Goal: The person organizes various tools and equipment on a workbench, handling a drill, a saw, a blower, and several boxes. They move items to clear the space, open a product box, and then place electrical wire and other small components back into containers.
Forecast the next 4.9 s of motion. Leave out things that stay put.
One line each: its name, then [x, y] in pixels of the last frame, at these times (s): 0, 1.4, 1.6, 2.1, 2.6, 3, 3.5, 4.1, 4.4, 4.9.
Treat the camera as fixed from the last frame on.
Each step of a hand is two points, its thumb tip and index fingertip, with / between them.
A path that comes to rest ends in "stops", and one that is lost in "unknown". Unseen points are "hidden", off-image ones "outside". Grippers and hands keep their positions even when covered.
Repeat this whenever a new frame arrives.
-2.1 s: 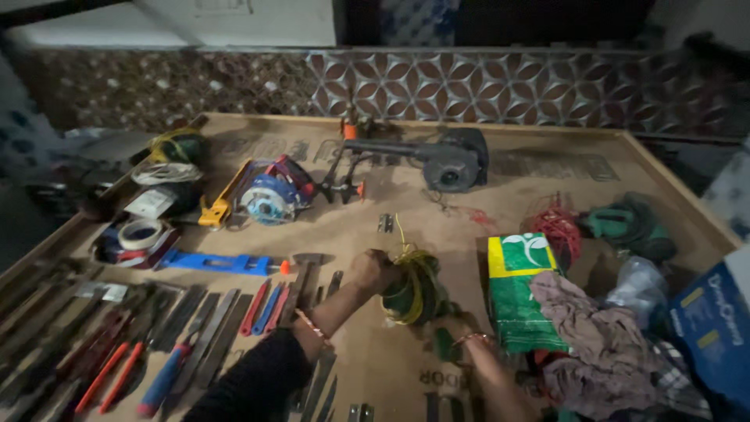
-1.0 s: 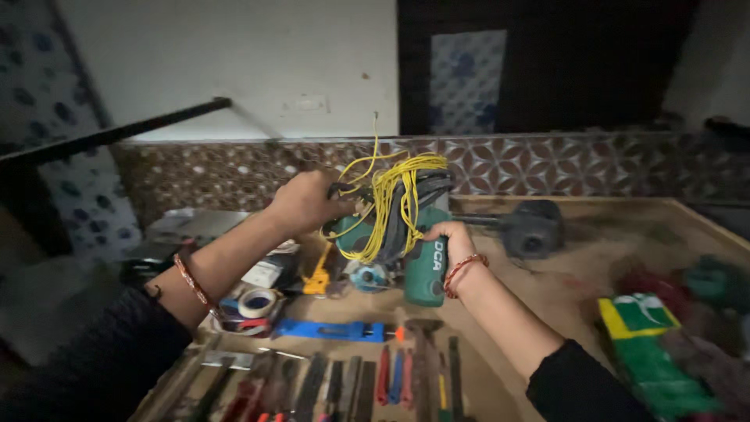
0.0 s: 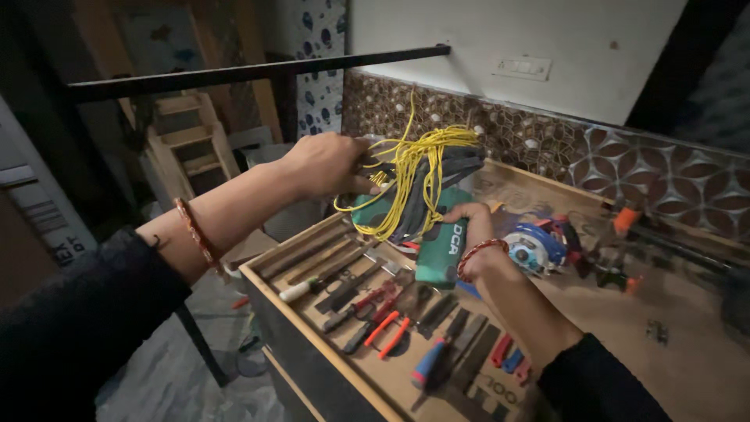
green power saw wrapped in yellow cord: [422, 199] [451, 169] [464, 161] [472, 159] [455, 162] [455, 165] [474, 146] [503, 148] [522, 153] [542, 172]
left hand: [375, 194]/[357, 164] [413, 156]/[405, 134] [425, 150]/[419, 127] [432, 141]/[435, 123] [419, 141]/[422, 131] [423, 143]/[428, 133] [442, 127]/[447, 120] [484, 122]/[481, 125] [507, 131]/[504, 135] [528, 156]/[536, 155]
right hand: [450, 214]/[440, 213] [481, 189]/[474, 190] [491, 181]/[486, 184] [498, 182]/[495, 186] [478, 187]/[477, 190] [477, 187]/[478, 189] [500, 171]/[492, 174] [532, 164]/[524, 171] [543, 166]/[537, 174] [558, 183]/[557, 189]

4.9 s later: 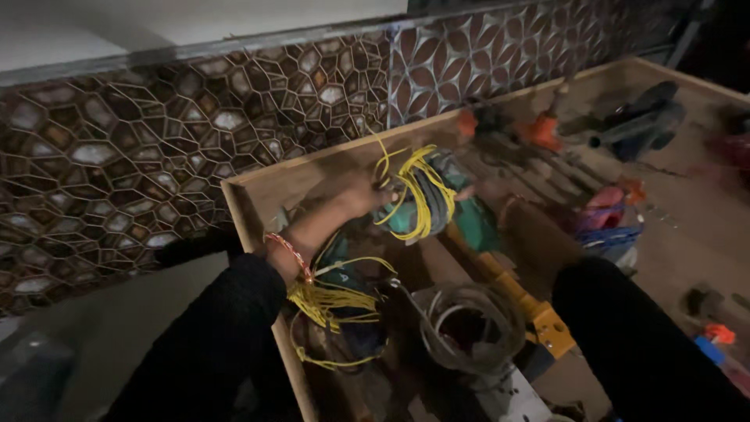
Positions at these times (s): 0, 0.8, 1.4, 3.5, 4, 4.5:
green power saw wrapped in yellow cord: [424, 199] [397, 211] [401, 201] hidden hidden hidden
left hand: [393, 198]/[379, 180] [368, 222]/[354, 200] [365, 218]/[349, 208] unknown
right hand: [457, 197]/[458, 203] [427, 201]/[427, 198] [437, 200]/[432, 187] unknown

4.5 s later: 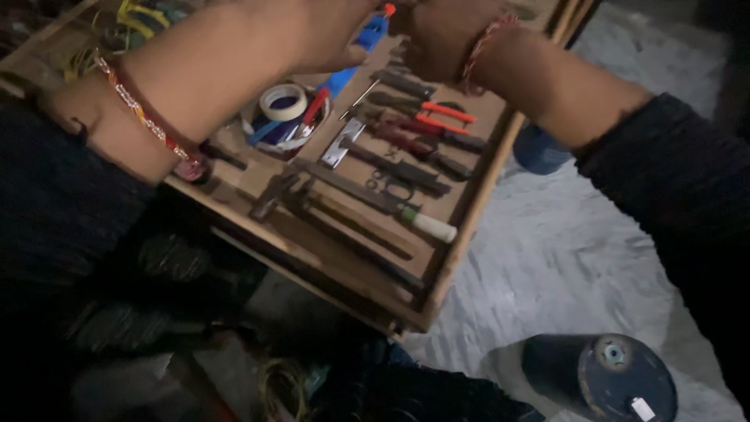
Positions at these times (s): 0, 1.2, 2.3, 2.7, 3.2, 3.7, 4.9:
left hand: [369, 55]/[370, 11] [358, 69]/[348, 30] outside outside outside outside outside
right hand: [406, 56]/[396, 29] [470, 38]/[480, 20] outside outside outside outside outside

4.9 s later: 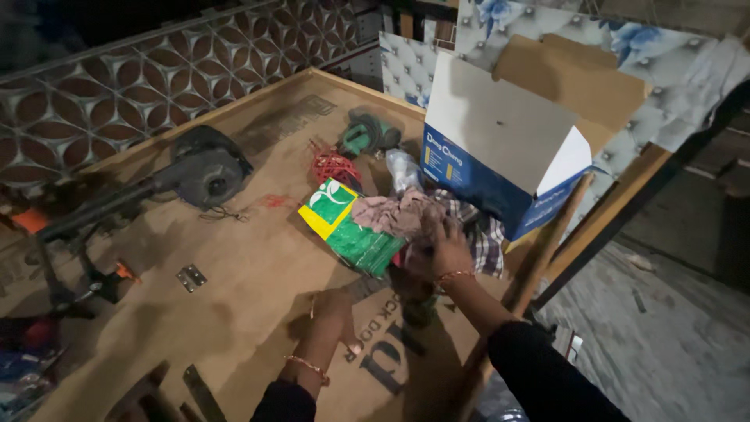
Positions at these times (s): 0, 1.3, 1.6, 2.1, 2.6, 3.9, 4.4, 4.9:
pink cloth rag: [398, 215] [404, 172] [465, 161] [702, 202] outside outside outside outside
left hand: [352, 350]/[335, 319] [334, 253]/[324, 223] [427, 217]/[412, 171] [659, 271]/[595, 187] outside outside outside outside
right hand: [410, 253]/[436, 212] [445, 156]/[438, 156] [488, 149]/[476, 149] [686, 157]/[659, 159] outside outside outside outside

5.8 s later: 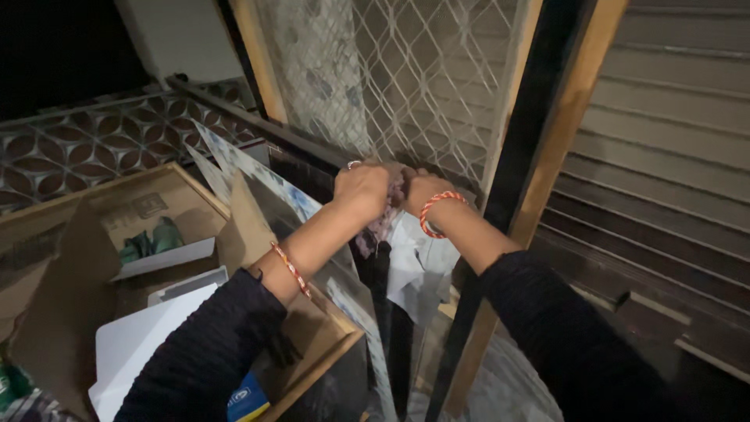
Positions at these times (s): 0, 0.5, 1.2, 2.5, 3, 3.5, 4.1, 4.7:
pink cloth rag: [384, 209] [385, 194] [336, 222] stops
blue and white cardboard box: [164, 328] [164, 328] [164, 328] [164, 328] [175, 327] [150, 357] [177, 364] [175, 354]
clear plastic bag: hidden hidden hidden hidden hidden [92, 380] [139, 364] [172, 332]
left hand: [380, 192]/[379, 181] [365, 175]/[366, 166] [205, 224]/[197, 198] outside outside [75, 415]/[73, 370] outside/[125, 407] [115, 353]/[92, 328]
right hand: [395, 201]/[405, 173] [400, 187]/[417, 147] [257, 212]/[249, 201] [92, 398]/[76, 336] [173, 287]/[216, 223] [209, 370]/[207, 376] [191, 380]/[191, 366] [210, 358]/[213, 348]

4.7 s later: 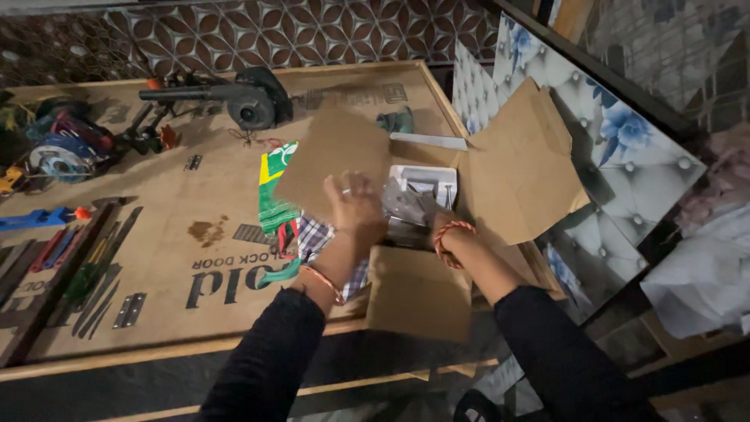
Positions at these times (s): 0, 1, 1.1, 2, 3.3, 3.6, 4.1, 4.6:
blue and white cardboard box: [420, 223] [405, 211] [406, 211] [403, 210] [407, 218] stops
clear plastic bag: [408, 204] [388, 197] [388, 197] [424, 178] [423, 170] [414, 158] [433, 168] [431, 166]
left hand: [383, 202]/[375, 175] [368, 204]/[360, 203] [369, 202]/[361, 200] [367, 193]/[359, 194] [394, 203]/[388, 205] [386, 184]/[384, 189] [406, 203]/[380, 183] [393, 205]/[382, 181]
right hand: [423, 238]/[425, 232] [416, 237]/[416, 226] [414, 229]/[416, 222] [443, 158]/[461, 154] [446, 151]/[439, 149] [399, 185]/[396, 179] [416, 182]/[408, 179] [415, 171]/[406, 167]

